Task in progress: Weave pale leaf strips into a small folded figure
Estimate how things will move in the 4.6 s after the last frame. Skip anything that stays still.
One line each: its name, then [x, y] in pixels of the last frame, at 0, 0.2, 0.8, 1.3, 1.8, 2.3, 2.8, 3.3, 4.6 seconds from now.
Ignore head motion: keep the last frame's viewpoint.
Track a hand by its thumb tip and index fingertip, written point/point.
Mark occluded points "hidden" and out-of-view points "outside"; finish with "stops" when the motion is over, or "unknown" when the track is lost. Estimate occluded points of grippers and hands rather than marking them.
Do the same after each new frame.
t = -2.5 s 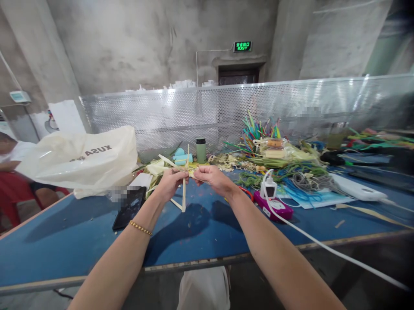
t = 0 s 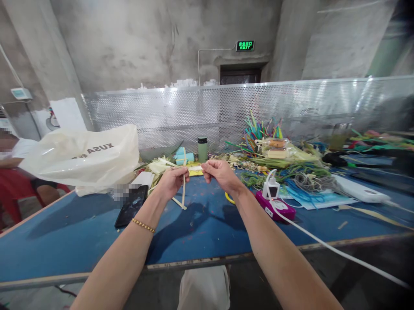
left hand: [189, 169]/[187, 172] [190, 170]/[188, 173] [194, 173]/[192, 180] [192, 171]/[189, 177] [195, 173]/[193, 175] [195, 176]/[194, 176] [196, 176]/[194, 174] [194, 172]/[193, 177] [186, 169]/[184, 171]
right hand: [203, 164]/[205, 174] [205, 164]/[209, 174] [194, 174]/[198, 179] [202, 165]/[204, 168] [195, 177]/[197, 183] [195, 175]/[197, 179] [196, 174]/[197, 179] [196, 172]/[196, 179] [188, 186]/[193, 192]

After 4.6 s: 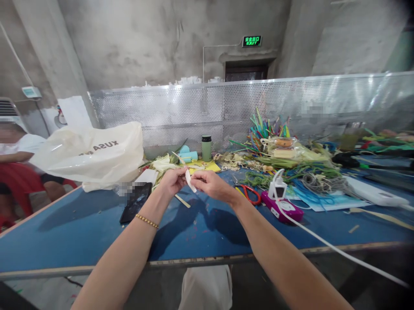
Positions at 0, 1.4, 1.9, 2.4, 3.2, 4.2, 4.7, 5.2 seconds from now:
pale woven leaf strips: [189, 177] [185, 178] [193, 173] [191, 172] [201, 172] [209, 179] [205, 185] [207, 186]
left hand: [190, 167]/[188, 170] [187, 168]/[185, 170] [194, 167]/[191, 172] [192, 164]/[190, 172] [203, 173]/[198, 181] [211, 180]/[212, 184] [208, 186]/[205, 191] [209, 188]/[204, 193]
right hand: [192, 184]/[197, 190] [189, 190]/[193, 195] [193, 174]/[199, 182] [193, 176]/[196, 186] [204, 162]/[205, 170] [218, 162]/[221, 165] [235, 155]/[234, 157] [200, 170]/[205, 175]

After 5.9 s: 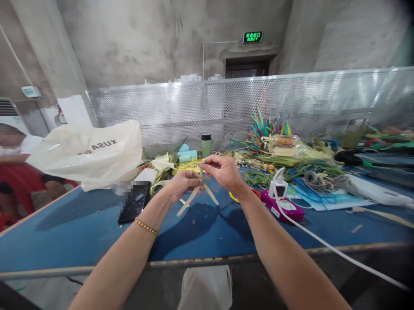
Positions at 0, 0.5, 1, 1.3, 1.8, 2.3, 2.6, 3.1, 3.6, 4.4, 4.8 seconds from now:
pale woven leaf strips: [201, 180] [193, 172] [192, 171] [193, 170] [193, 171] [194, 170] [193, 170] [187, 170] [191, 164] [199, 167] [199, 167]
left hand: [206, 182]/[202, 183] [194, 171]/[192, 171] [196, 168]/[192, 169] [198, 168]/[193, 170] [195, 170]/[192, 167] [196, 168]/[194, 168] [197, 168]/[195, 169] [191, 165]/[187, 167] [194, 168]/[188, 168] [198, 170]/[192, 170] [199, 169]/[195, 170]
right hand: [200, 166]/[202, 168] [197, 170]/[195, 170] [198, 170]/[193, 169] [198, 168]/[193, 169] [197, 171]/[194, 171] [198, 170]/[194, 171] [199, 171]/[194, 172] [195, 175]/[189, 175] [188, 178]/[190, 182] [201, 165]/[204, 167] [202, 166]/[204, 167]

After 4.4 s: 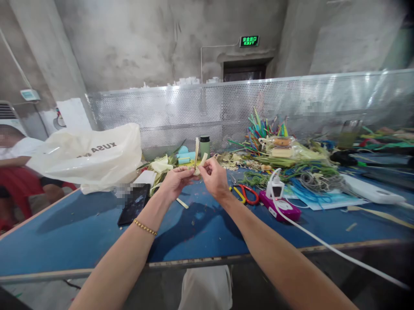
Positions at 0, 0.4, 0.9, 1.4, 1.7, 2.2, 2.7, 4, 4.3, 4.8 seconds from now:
right hand: [200, 167]/[203, 168] [201, 168]/[203, 169] [200, 167]/[203, 170] [202, 165]/[203, 171] [199, 167]/[199, 176] [198, 173]/[200, 184] [197, 178]/[194, 177] [196, 170]/[197, 172] [197, 170]/[199, 172] [197, 167]/[199, 173]

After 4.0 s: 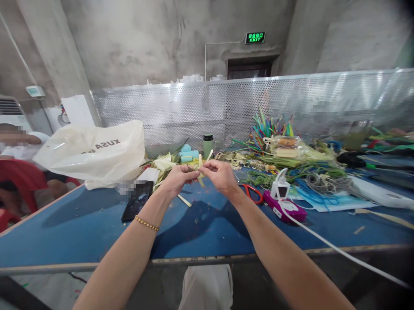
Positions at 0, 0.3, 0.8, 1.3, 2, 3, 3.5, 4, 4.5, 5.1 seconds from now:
right hand: [200, 169]/[201, 170] [201, 169]/[202, 170] [201, 165]/[203, 172] [204, 163]/[208, 173] [204, 174]/[204, 176] [215, 167]/[211, 163] [214, 161]/[209, 162] [202, 172]/[202, 174] stops

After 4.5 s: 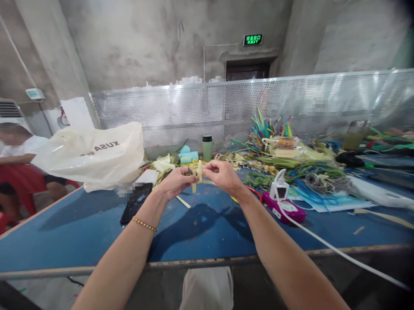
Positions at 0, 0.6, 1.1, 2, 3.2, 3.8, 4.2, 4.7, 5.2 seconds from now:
pale woven leaf strips: [199, 176] [199, 177] [198, 178] [198, 183] [203, 186] [202, 180] [203, 178] [202, 181] [196, 182]
left hand: [201, 180]/[198, 176] [200, 183]/[198, 179] [200, 182]/[196, 179] [200, 189]/[197, 186] [205, 191]/[204, 186] [205, 184]/[207, 178] [203, 184]/[206, 179] [204, 186]/[203, 183] [202, 189]/[201, 187]
right hand: [204, 171]/[204, 174] [201, 172]/[203, 177] [203, 176]/[203, 177] [199, 181]/[198, 179] [205, 162]/[202, 160] [201, 169]/[206, 173] [202, 167]/[207, 171] [206, 163]/[208, 167] [197, 178]/[196, 179]

